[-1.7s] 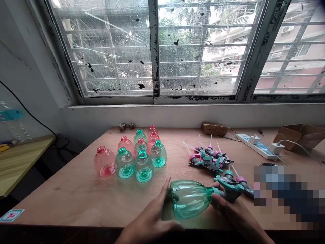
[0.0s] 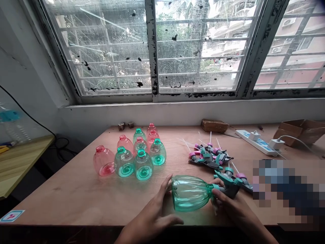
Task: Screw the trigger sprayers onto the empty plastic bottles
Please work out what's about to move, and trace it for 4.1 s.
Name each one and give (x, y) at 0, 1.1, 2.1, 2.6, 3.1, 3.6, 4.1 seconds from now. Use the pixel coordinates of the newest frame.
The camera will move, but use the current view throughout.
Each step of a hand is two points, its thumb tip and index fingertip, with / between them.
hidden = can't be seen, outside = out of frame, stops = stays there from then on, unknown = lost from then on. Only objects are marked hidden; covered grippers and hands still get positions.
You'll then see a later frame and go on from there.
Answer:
green plastic bottle: (191, 192) (191, 194) (190, 195) (191, 196) (191, 197) (191, 200) (192, 197)
left hand: (180, 222)/(170, 176) (179, 220)/(169, 178) (179, 222)/(169, 176) (179, 224)/(169, 178) (179, 227)/(169, 178) (181, 231)/(171, 178) (181, 224)/(171, 177)

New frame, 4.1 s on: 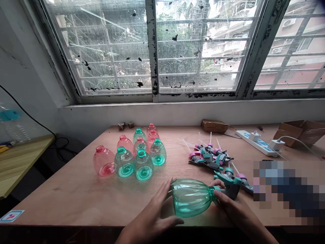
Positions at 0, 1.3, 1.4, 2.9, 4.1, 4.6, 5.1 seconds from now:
green plastic bottle: (192, 197) (192, 198) (191, 197) (191, 194) (190, 196) (193, 200) (196, 204)
left hand: (181, 225)/(171, 178) (179, 227)/(170, 179) (177, 221)/(170, 178) (174, 207)/(171, 174) unknown

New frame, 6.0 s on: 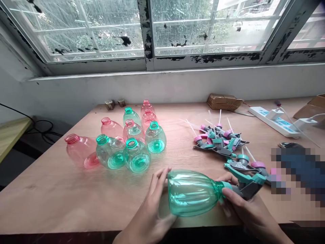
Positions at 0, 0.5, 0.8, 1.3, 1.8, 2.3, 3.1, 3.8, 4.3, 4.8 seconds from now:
teal and grey trigger sprayer: (245, 185) (245, 185) (247, 188) (247, 186) stops
left hand: (174, 211)/(168, 168) (183, 211)/(169, 166) (183, 217)/(167, 168) (179, 212)/(168, 167) (181, 214)/(167, 166) (186, 222)/(168, 168) (181, 215)/(170, 169) (181, 218)/(170, 170) (179, 215)/(170, 170) (179, 214)/(168, 169)
right hand: (220, 184)/(217, 187) (219, 186)/(216, 186) (221, 188)/(216, 186) (221, 187)/(217, 186) (222, 188)/(218, 186) (224, 186)/(218, 186) (225, 181)/(221, 182) (225, 180)/(221, 182) (224, 180)/(220, 182) (222, 180)/(220, 181)

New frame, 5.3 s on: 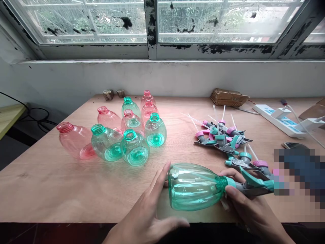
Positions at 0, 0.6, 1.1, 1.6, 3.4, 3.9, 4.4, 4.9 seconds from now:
green plastic bottle: (196, 186) (194, 186) (197, 185) (196, 183) (200, 213) (211, 199) (255, 104) (245, 108)
teal and grey trigger sprayer: (252, 186) (251, 188) (255, 186) (254, 184) hidden (300, 207) (282, 79) (260, 86)
left hand: (182, 220)/(167, 164) (180, 210)/(166, 162) (179, 210)/(169, 164) (177, 207)/(168, 164) (178, 223)/(181, 188) (181, 227)/(175, 170) (187, 212)/(185, 174) (184, 204)/(191, 190)

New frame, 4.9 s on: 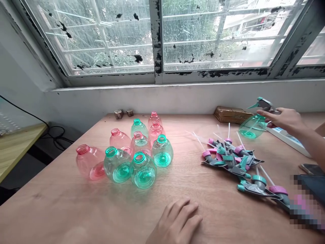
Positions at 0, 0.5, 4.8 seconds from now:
green plastic bottle: (144, 171) (144, 171) (207, 233)
teal and grey trigger sprayer: (230, 166) (230, 166) outside
left hand: (198, 238)/(204, 220) (146, 183)/(143, 162) (182, 213)/(181, 179)
right hand: (255, 110)/(266, 117) (242, 177)/(236, 160) (239, 230)/(228, 211)

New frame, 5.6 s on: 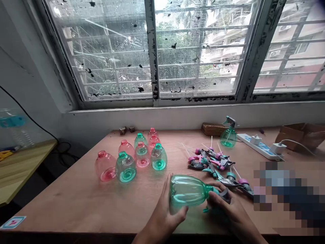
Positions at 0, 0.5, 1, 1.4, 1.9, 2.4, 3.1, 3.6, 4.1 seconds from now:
green plastic bottle: (189, 190) (189, 191) (188, 196) (192, 200) (170, 175) (168, 177) (170, 177) (165, 181) (167, 178)
teal and grey trigger sprayer: (220, 199) (220, 202) (220, 203) (228, 205) (219, 191) (215, 184) (215, 182) (215, 186) (214, 185)
left hand: (185, 205)/(171, 173) (176, 204)/(174, 180) (176, 211)/(172, 179) (178, 231)/(171, 179) (157, 173)/(151, 146) (146, 187)/(148, 156) (152, 186)/(151, 153) (134, 183)/(150, 155) (136, 176)/(151, 152)
right hand: (208, 191)/(206, 189) (212, 196)/(208, 193) (210, 196)/(207, 193) (217, 197)/(213, 193) (200, 172)/(198, 170) (198, 180)/(197, 173) (196, 181)/(196, 173) (190, 186)/(193, 177) (191, 187)/(193, 176)

